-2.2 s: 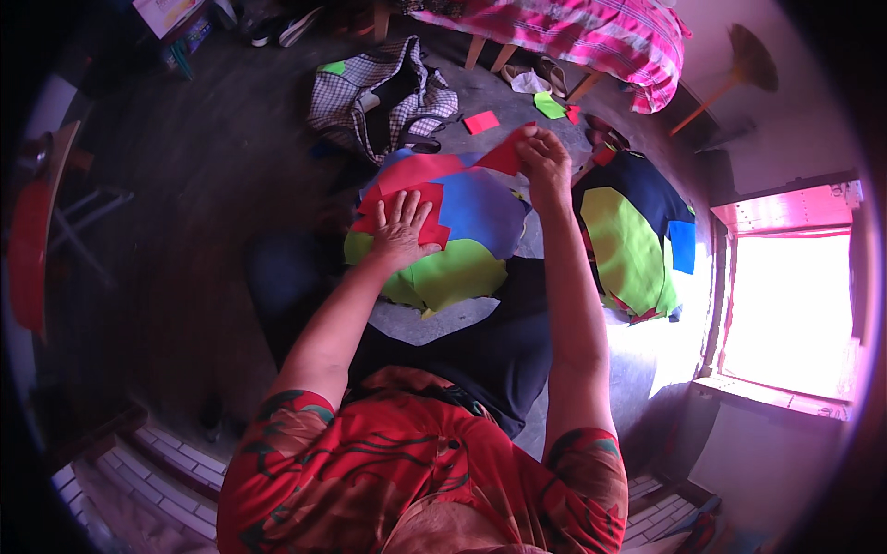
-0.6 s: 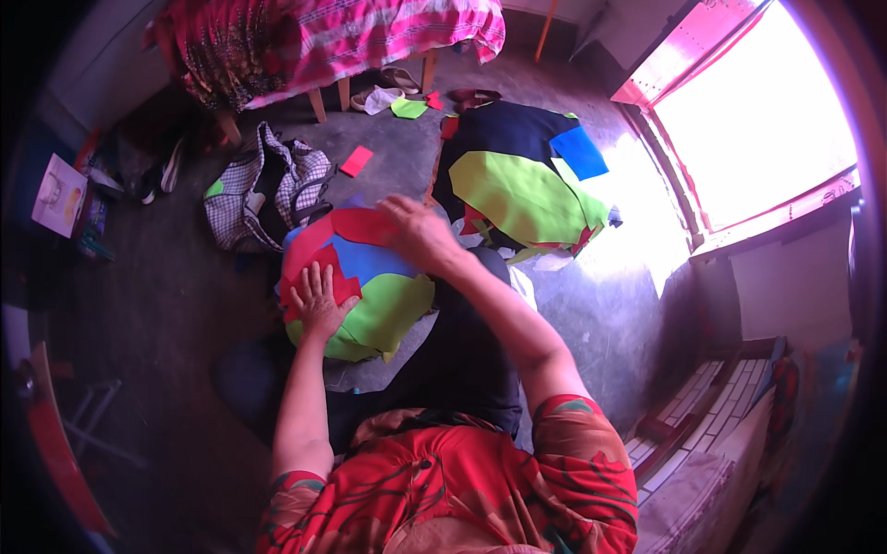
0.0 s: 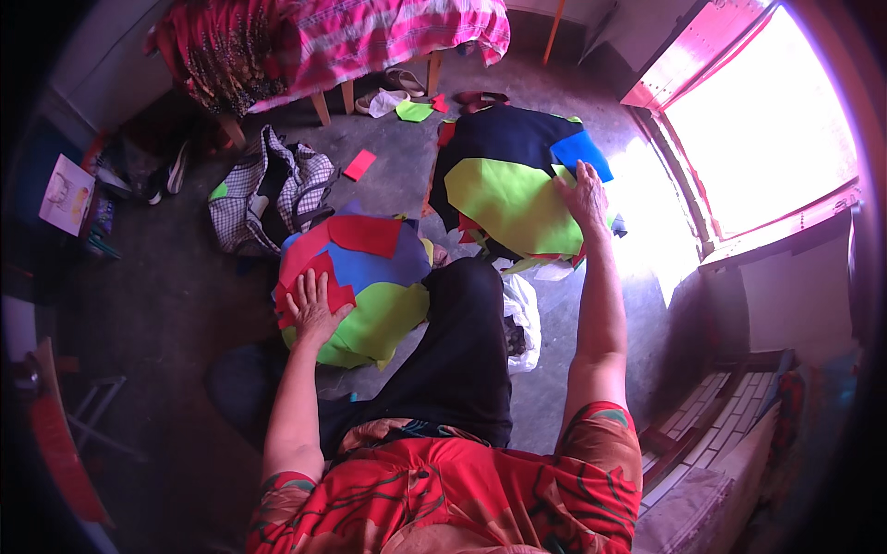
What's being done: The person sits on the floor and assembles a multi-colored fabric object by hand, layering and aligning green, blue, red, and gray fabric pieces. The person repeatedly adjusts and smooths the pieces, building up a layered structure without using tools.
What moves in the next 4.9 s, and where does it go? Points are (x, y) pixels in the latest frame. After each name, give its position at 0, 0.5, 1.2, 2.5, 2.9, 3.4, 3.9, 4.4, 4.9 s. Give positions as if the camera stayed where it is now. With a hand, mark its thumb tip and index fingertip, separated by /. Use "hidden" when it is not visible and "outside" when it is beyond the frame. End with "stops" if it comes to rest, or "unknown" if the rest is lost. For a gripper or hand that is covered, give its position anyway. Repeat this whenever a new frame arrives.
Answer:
bright blue fabric rectangle: (581, 152) (582, 156) (572, 142) (318, 283) (329, 267) stops
medium lime green fabric piece: (549, 208) (551, 208) (548, 201) (414, 321) (418, 316) (400, 312) (381, 287) (391, 236) (392, 258)
right hand: (557, 181)/(581, 161) (573, 179)/(577, 180) (601, 175)/(588, 163) (395, 282)/(393, 284) (407, 276)/(399, 279) (404, 274)/(389, 281) (441, 255)/(419, 250) (459, 250)/(434, 246) (446, 249)/(429, 248)

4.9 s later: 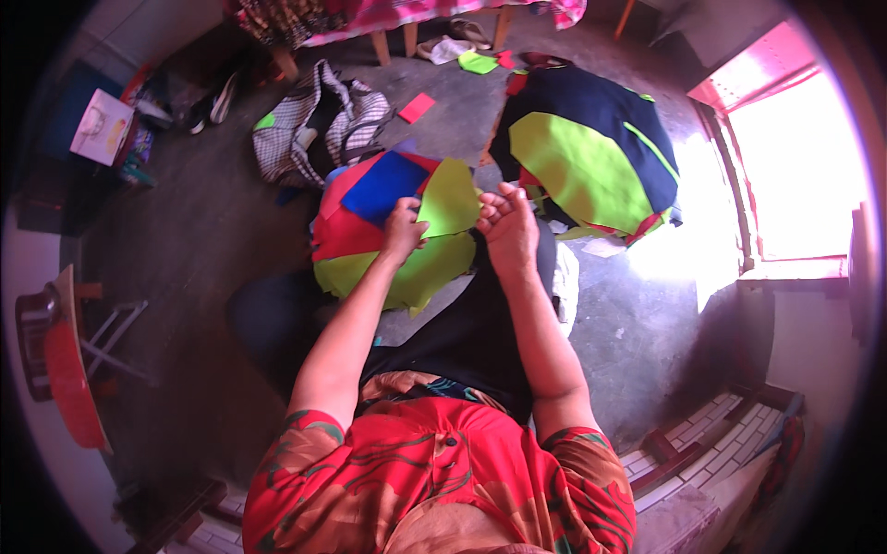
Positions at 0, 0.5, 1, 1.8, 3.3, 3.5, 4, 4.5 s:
large lime green fabric piece: (579, 170) (579, 170) (576, 184) (368, 277) (418, 222) (419, 221) (429, 210) (429, 210)
left hand: (426, 224)/(419, 206) (391, 275)/(388, 266) (381, 288)/(381, 284) (353, 287)/(385, 277) (369, 263)/(370, 260) (375, 273)/(369, 266) (393, 280)/(387, 252) (408, 291)/(405, 254)
right hand: (520, 191)/(501, 187) (541, 187)/(563, 164) (525, 177)/(535, 160) (382, 306)/(383, 298) (400, 336)/(396, 325) (399, 334)/(395, 324) (402, 325)/(399, 314) (417, 297)/(423, 270)

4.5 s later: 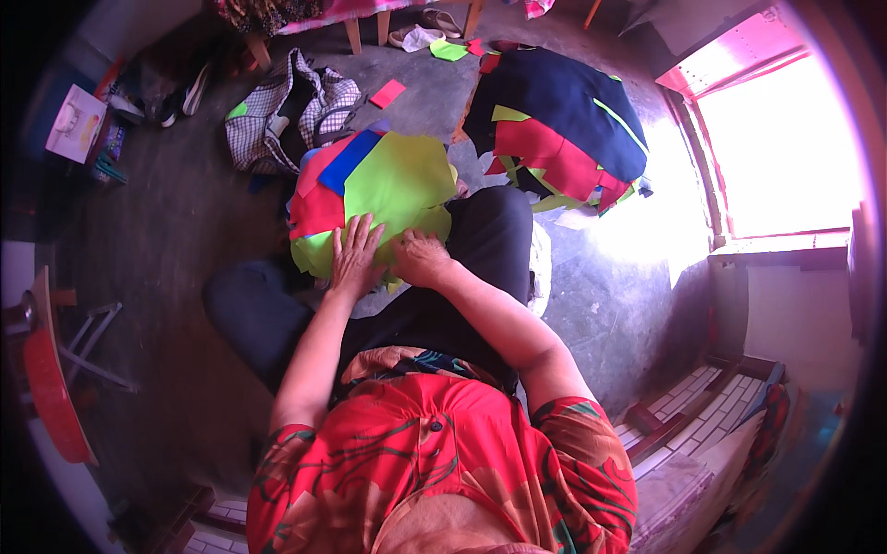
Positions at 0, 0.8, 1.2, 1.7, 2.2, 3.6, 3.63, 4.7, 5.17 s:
large navy fabric piece: (577, 108) (577, 108) (577, 108) (597, 103) (600, 119) (597, 71) (596, 72) (526, 130) (415, 201)
pointed lime green fabric piece: hidden hidden hidden hidden (527, 81) (540, 82) (539, 83) (448, 140) (380, 242)
small navy fabric piece: hidden hidden hidden hidden hidden hidden hidden (510, 219) (447, 259)
left hand: (384, 266)/(379, 225) (380, 273)/(381, 229) (370, 297)/(368, 249) (363, 304)/(358, 257) (365, 282)/(362, 238) (384, 254)/(382, 210) (383, 254)/(381, 211) (371, 279)/(366, 235) (351, 256)/(329, 212)
right hand: (394, 269)/(399, 241) (534, 145)/(540, 122) (577, 140)/(587, 116) (574, 135)/(579, 123) (645, 125)/(642, 113) (585, 64)/(588, 61) (586, 63)/(589, 61) (495, 130)/(488, 108) (392, 210)/(382, 193)

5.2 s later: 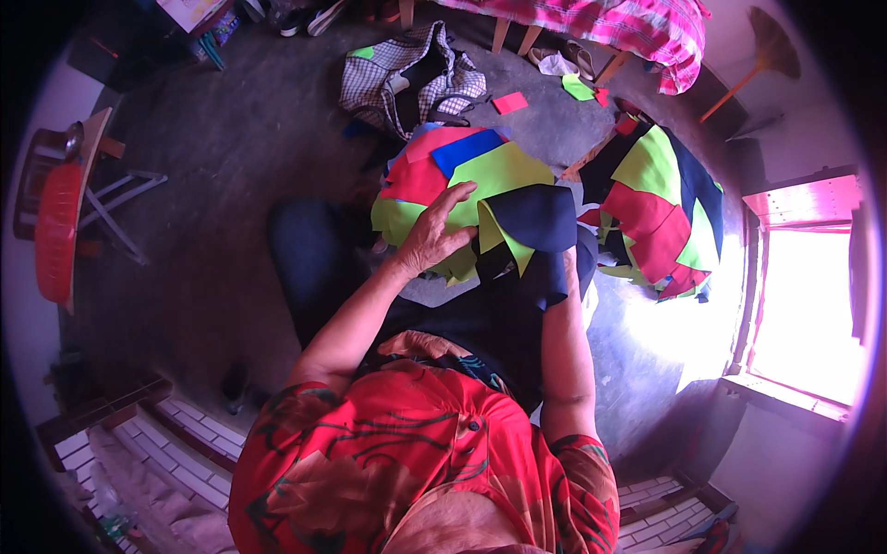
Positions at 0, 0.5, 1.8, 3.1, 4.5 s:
large navy fabric piece: (535, 216) (522, 224) (510, 262) (467, 225) (457, 161)
pointed lime green fabric piece: (499, 235) (480, 260) (459, 220) (479, 268) (555, 250)
small navy fabric piece: (549, 277) (535, 284) (516, 284) (517, 283) (547, 288)
left hand: (474, 236)/(475, 188) (483, 237)/(497, 206) (453, 207)/(463, 196) (467, 228)/(473, 226) (396, 182)/(383, 168)
right hand: (521, 214)/(522, 196) (506, 215)/(505, 199) (501, 220)/(508, 204) (494, 239)/(494, 232) (562, 234)/(552, 226)

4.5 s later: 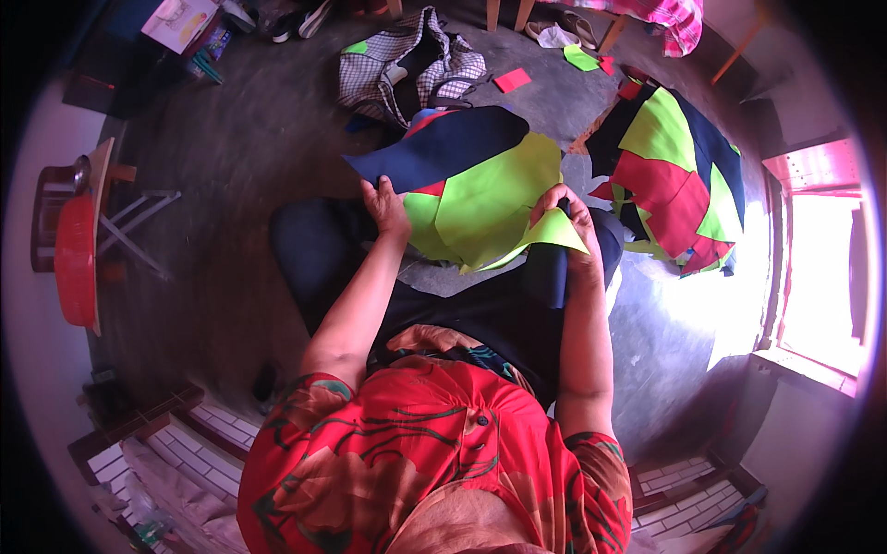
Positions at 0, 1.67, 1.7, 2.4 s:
large navy fabric piece: (443, 147) (419, 155) stops
pointed lime green fabric piece: (552, 233) (488, 216) (489, 216) (447, 198)
small navy fabric piece: (546, 274) (531, 257) (531, 258) (535, 252)
left hand: (386, 176)/(373, 163) (492, 230)/(491, 208) (492, 231)/(491, 209) (446, 188)/(450, 157)
right hand: (557, 215)/(548, 206) (526, 198)/(526, 195) (525, 197)/(525, 195) (534, 191)/(532, 190)

